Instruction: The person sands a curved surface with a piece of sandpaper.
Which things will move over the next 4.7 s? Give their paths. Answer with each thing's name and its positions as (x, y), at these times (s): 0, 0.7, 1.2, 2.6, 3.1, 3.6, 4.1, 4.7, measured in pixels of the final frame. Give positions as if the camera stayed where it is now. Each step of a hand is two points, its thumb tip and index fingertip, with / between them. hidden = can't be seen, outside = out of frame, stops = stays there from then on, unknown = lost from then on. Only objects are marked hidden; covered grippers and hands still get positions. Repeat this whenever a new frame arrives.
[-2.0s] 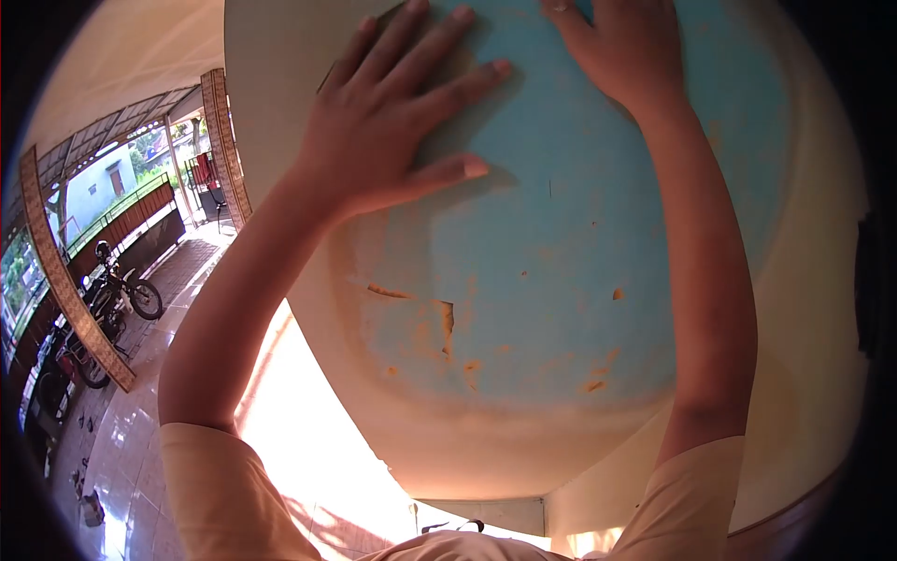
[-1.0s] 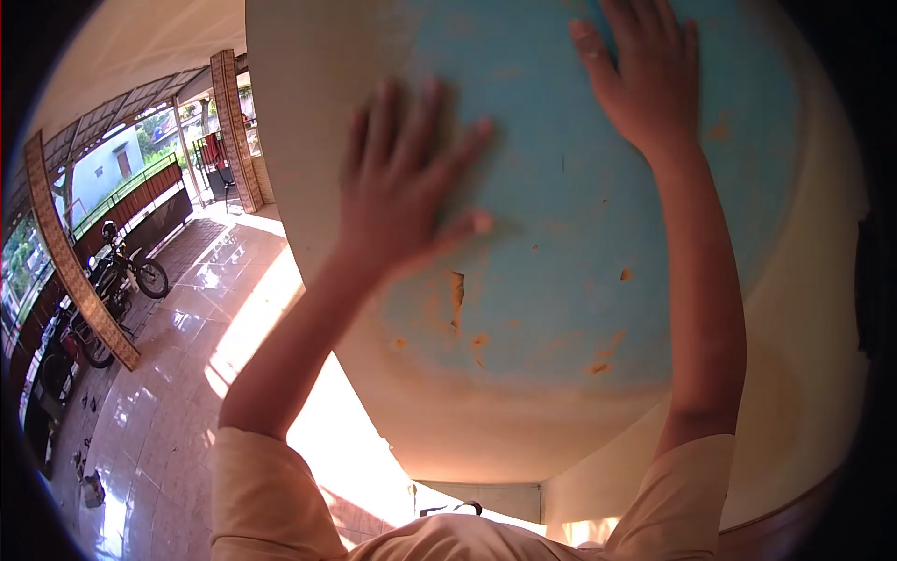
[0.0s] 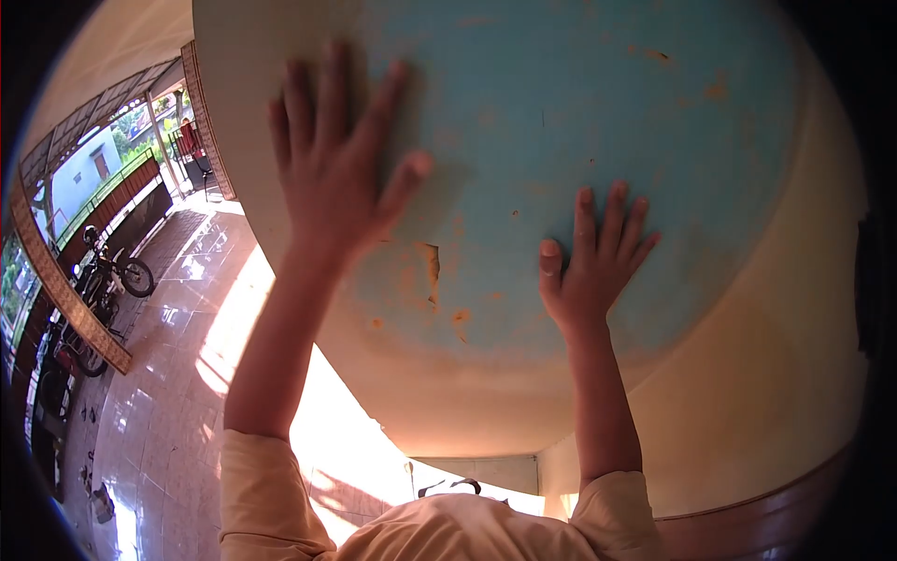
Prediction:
piece of sandpaper: (325, 105) (350, 120) (407, 258) (438, 143) (463, 189) (435, 148) outside (487, 80)
left hand: (433, 148)/(402, 64) (439, 157)/(394, 73) (476, 293)/(438, 228) (516, 205)/(456, 120) (537, 226)/(489, 151) (527, 192)/(476, 117) (427, 25)/outside (494, 146)/(540, 134)

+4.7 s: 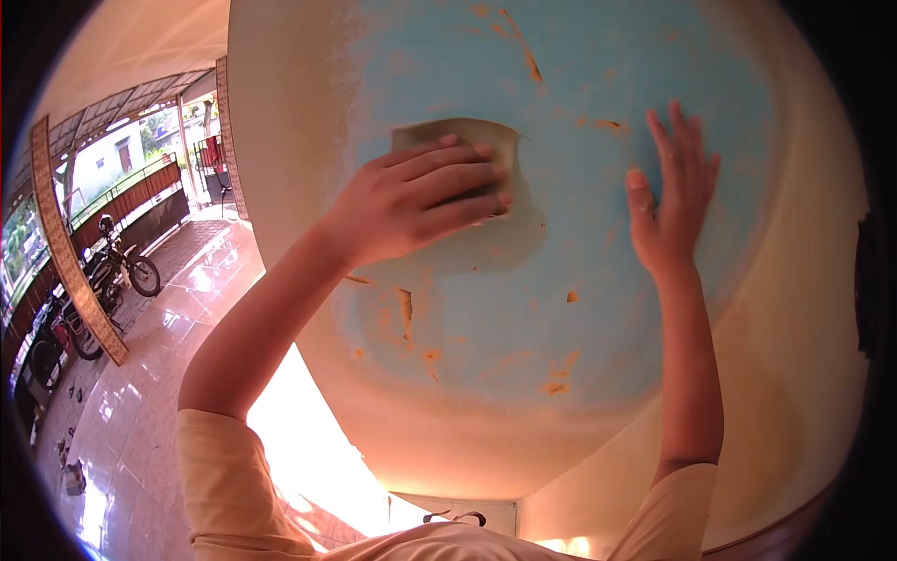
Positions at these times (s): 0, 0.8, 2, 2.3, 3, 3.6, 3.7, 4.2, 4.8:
piece of sandpaper: (460, 151) (443, 32) hidden hidden hidden hidden (625, 28) hidden hidden
left hand: (464, 209)/(501, 201) (362, 3)/outside unknown
right hand: (625, 166)/(647, 113) (416, 101)/(398, 30) outside (525, 61)/outside outside (610, 23)/outside (599, 66)/outside (644, 50)/outside (704, 47)/(727, 18)

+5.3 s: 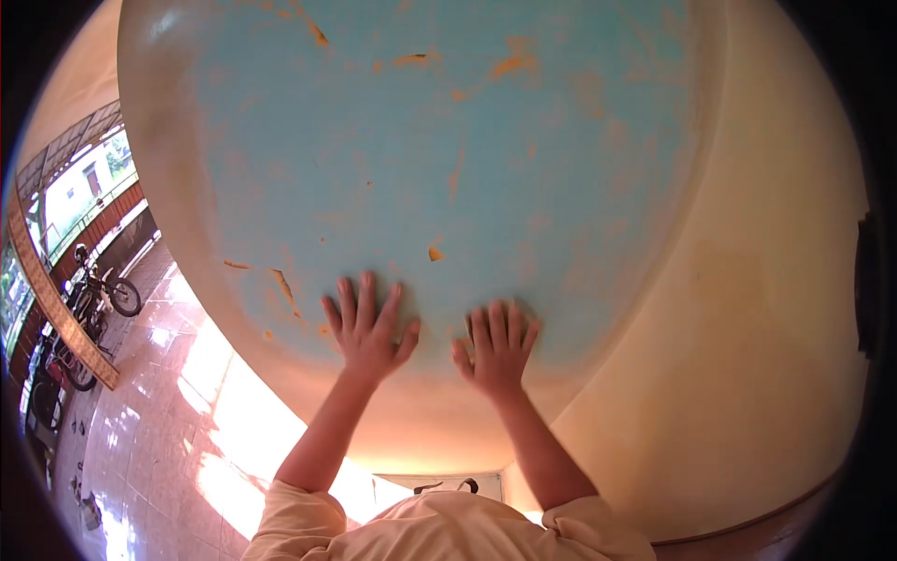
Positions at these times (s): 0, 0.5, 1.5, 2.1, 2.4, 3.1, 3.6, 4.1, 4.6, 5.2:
piece of sandpaper: (499, 323) (562, 301) (540, 303) (526, 336) (517, 334) (454, 391) (447, 345) (407, 326) (376, 327) (451, 329)
left hand: (412, 320)/(393, 281) (403, 355)/(388, 324) (402, 361)/(395, 333) (403, 366)/(395, 341) (404, 369)/(395, 346) (356, 359)/(330, 332) (360, 368)/(342, 343) (359, 380)/(342, 353) (335, 393)/(316, 356) (329, 387)/(306, 352)
right hand: (450, 349)/(472, 315) (514, 329)/(550, 281) (488, 325)/(529, 280) (477, 353)/(504, 324) (466, 350)/(487, 324) (423, 407)/(430, 385) (398, 365)/(415, 338) (358, 348)/(374, 317) (328, 356)/(347, 321) (399, 351)/(424, 319)

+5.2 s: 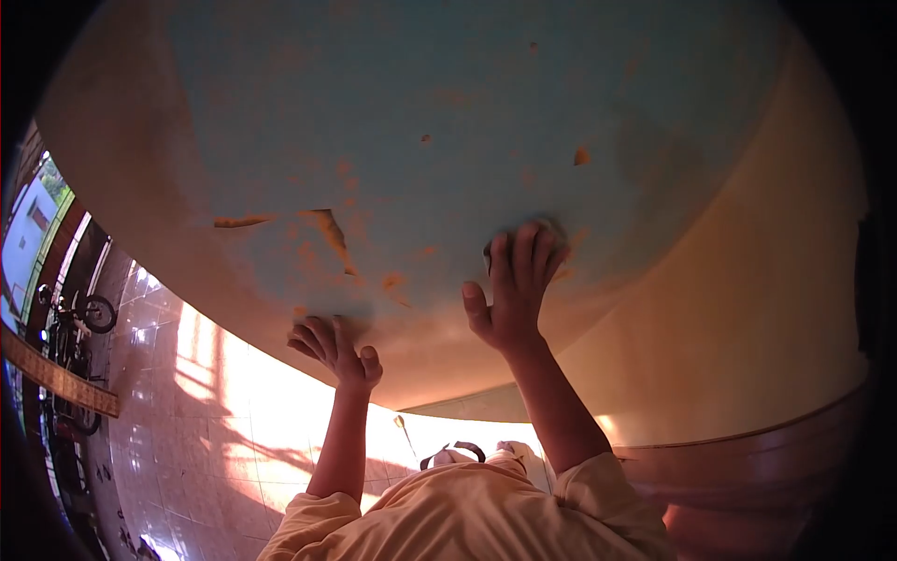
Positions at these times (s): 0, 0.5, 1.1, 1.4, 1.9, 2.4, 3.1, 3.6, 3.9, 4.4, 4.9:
piece of sandpaper: (524, 247) (554, 262) (575, 268) (660, 105) (696, 140) (599, 276) (604, 276) (741, 119) (655, 226) hidden hidden
left hand: (369, 349)/(330, 314) (444, 315)/(407, 280) (511, 273)/(484, 225) (574, 164)/(565, 86) (571, 210)/(563, 160) (560, 222)/(551, 177) (556, 224)/(538, 182) (648, 65)/(686, 21) (648, 91)/(688, 47) unknown
right hand: (463, 285)/(486, 240) (503, 288)/(526, 249) (534, 293)/(551, 261) (607, 147)/(634, 80) (657, 163)/(673, 112) (565, 295)/(585, 265) (570, 288)/(587, 265) (707, 118)/(723, 87) (618, 236)/(644, 200) unknown

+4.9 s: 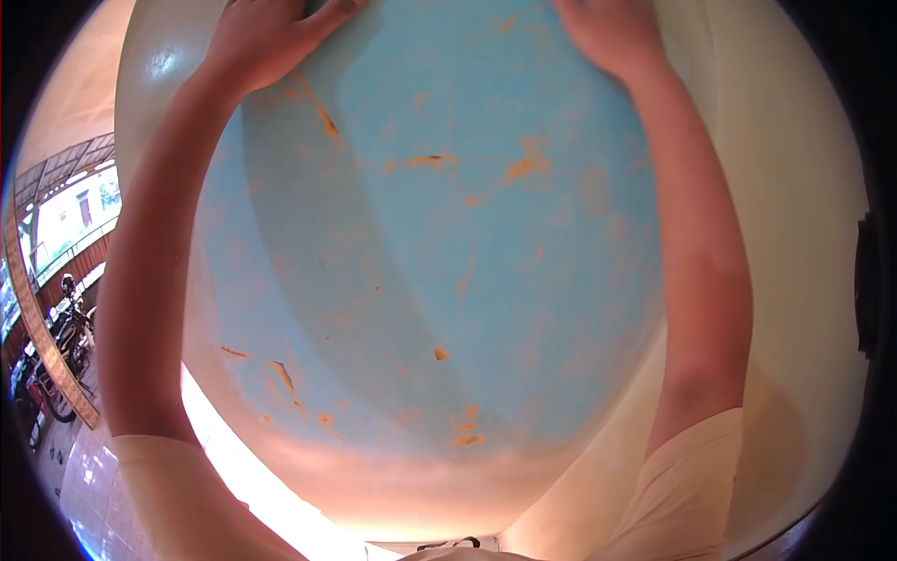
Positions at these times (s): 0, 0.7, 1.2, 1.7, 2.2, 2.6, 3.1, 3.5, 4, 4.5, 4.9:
piece of sandpaper: hidden hidden hidden hidden hidden hidden (212, 107) (204, 115) (207, 151) (207, 143) (246, 341)
left hand: outside outside (202, 10)/outside (176, 32)/outside (168, 65)/(166, 25) (163, 145)/(150, 94) (231, 326)/(198, 279) (283, 396)/(245, 360) (294, 421)/(264, 393) (298, 426)/(270, 400) (299, 427)/(270, 401)
right hand: outside outside (226, 34)/outside (230, 22)/outside (222, 20)/outside (211, 91)/(218, 13) (204, 185)/(190, 113) (203, 182)/(182, 121) (203, 224)/(185, 167) (214, 233)/(178, 181) (260, 389)/(222, 351)

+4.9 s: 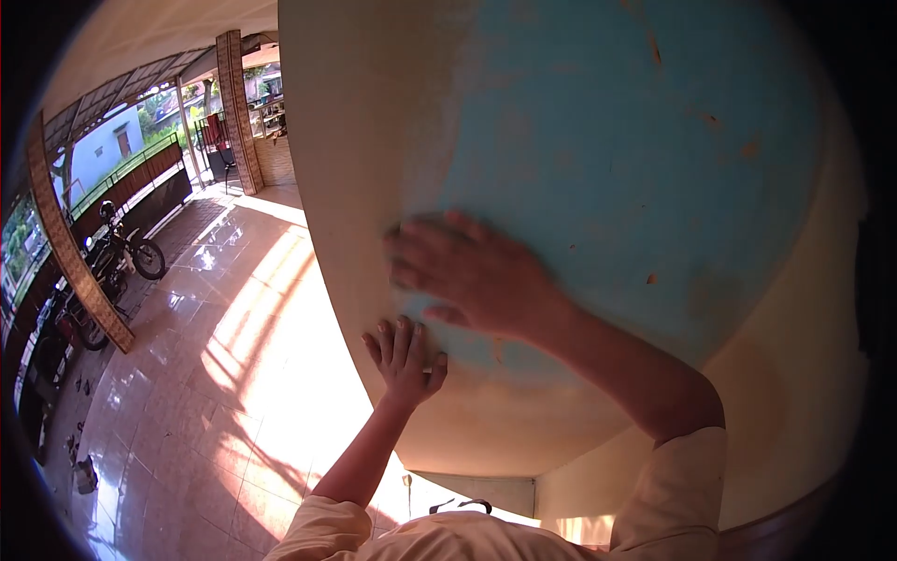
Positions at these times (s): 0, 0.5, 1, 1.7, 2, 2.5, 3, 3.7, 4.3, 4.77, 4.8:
piece of sandpaper: (428, 252) (437, 302) (481, 365) (518, 396) (584, 326) (617, 350) (587, 403) (607, 408) (594, 399) (593, 389) (581, 397)
left hand: (438, 352)/(413, 323) (437, 363)/(414, 336) (428, 371)/(412, 346) (433, 371)/(405, 343) (479, 379)/(457, 344) (490, 380)/(471, 347) (520, 372)/(505, 337) (516, 367)/(501, 337) unknown
right hand: (433, 309)/(397, 263) (415, 356)/(399, 306) (445, 397)/(445, 366) (484, 410)/(491, 390) (533, 351)/(554, 314) (569, 364)/(593, 337) (550, 419)/(565, 402) (582, 421)/(593, 401) (557, 418)/(572, 396) (560, 398)/(583, 379) (548, 408)/(571, 390)

